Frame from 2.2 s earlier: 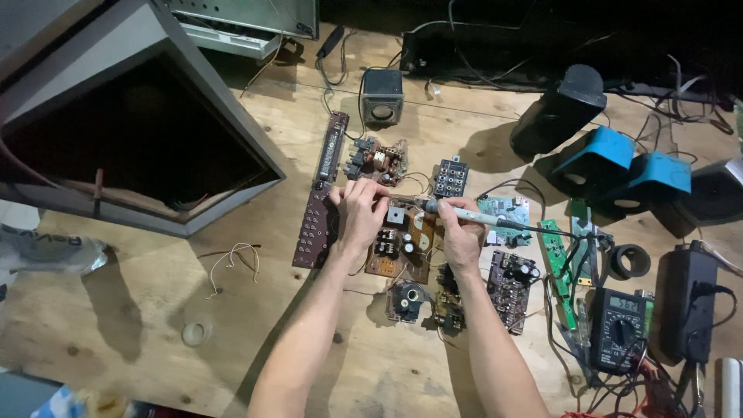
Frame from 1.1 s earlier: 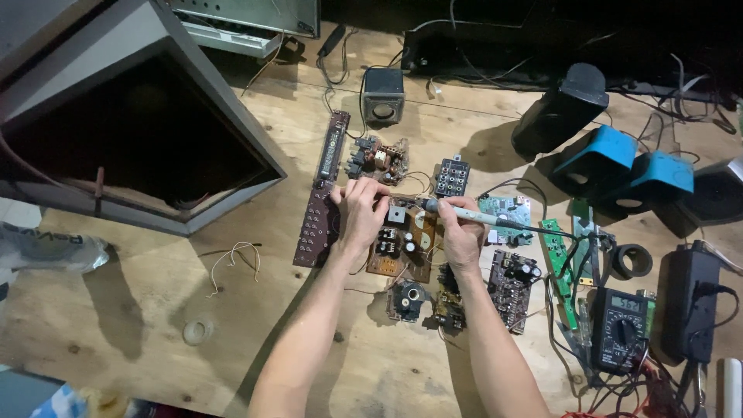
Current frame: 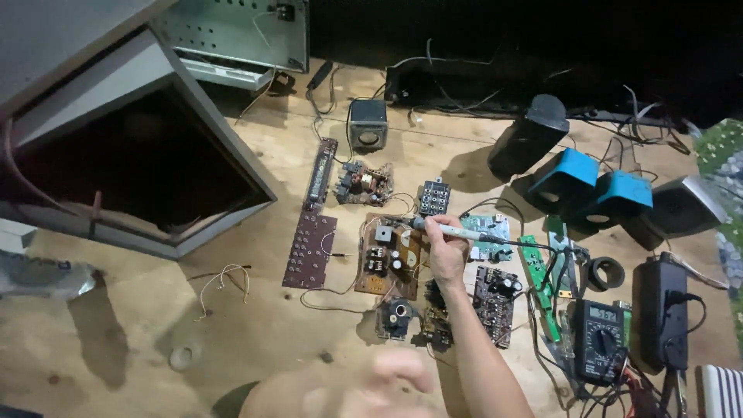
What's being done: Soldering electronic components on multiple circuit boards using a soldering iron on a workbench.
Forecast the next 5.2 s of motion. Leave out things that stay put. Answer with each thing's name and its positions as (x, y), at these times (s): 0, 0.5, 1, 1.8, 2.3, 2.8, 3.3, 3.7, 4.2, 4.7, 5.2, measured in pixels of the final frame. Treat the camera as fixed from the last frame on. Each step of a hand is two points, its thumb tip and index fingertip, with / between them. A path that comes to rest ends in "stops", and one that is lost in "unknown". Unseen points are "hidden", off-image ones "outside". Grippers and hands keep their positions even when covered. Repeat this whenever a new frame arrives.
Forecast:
left hand: (399, 393)/(400, 380) (356, 387)/outside (339, 322)/(329, 330) (375, 218)/(374, 216) stops

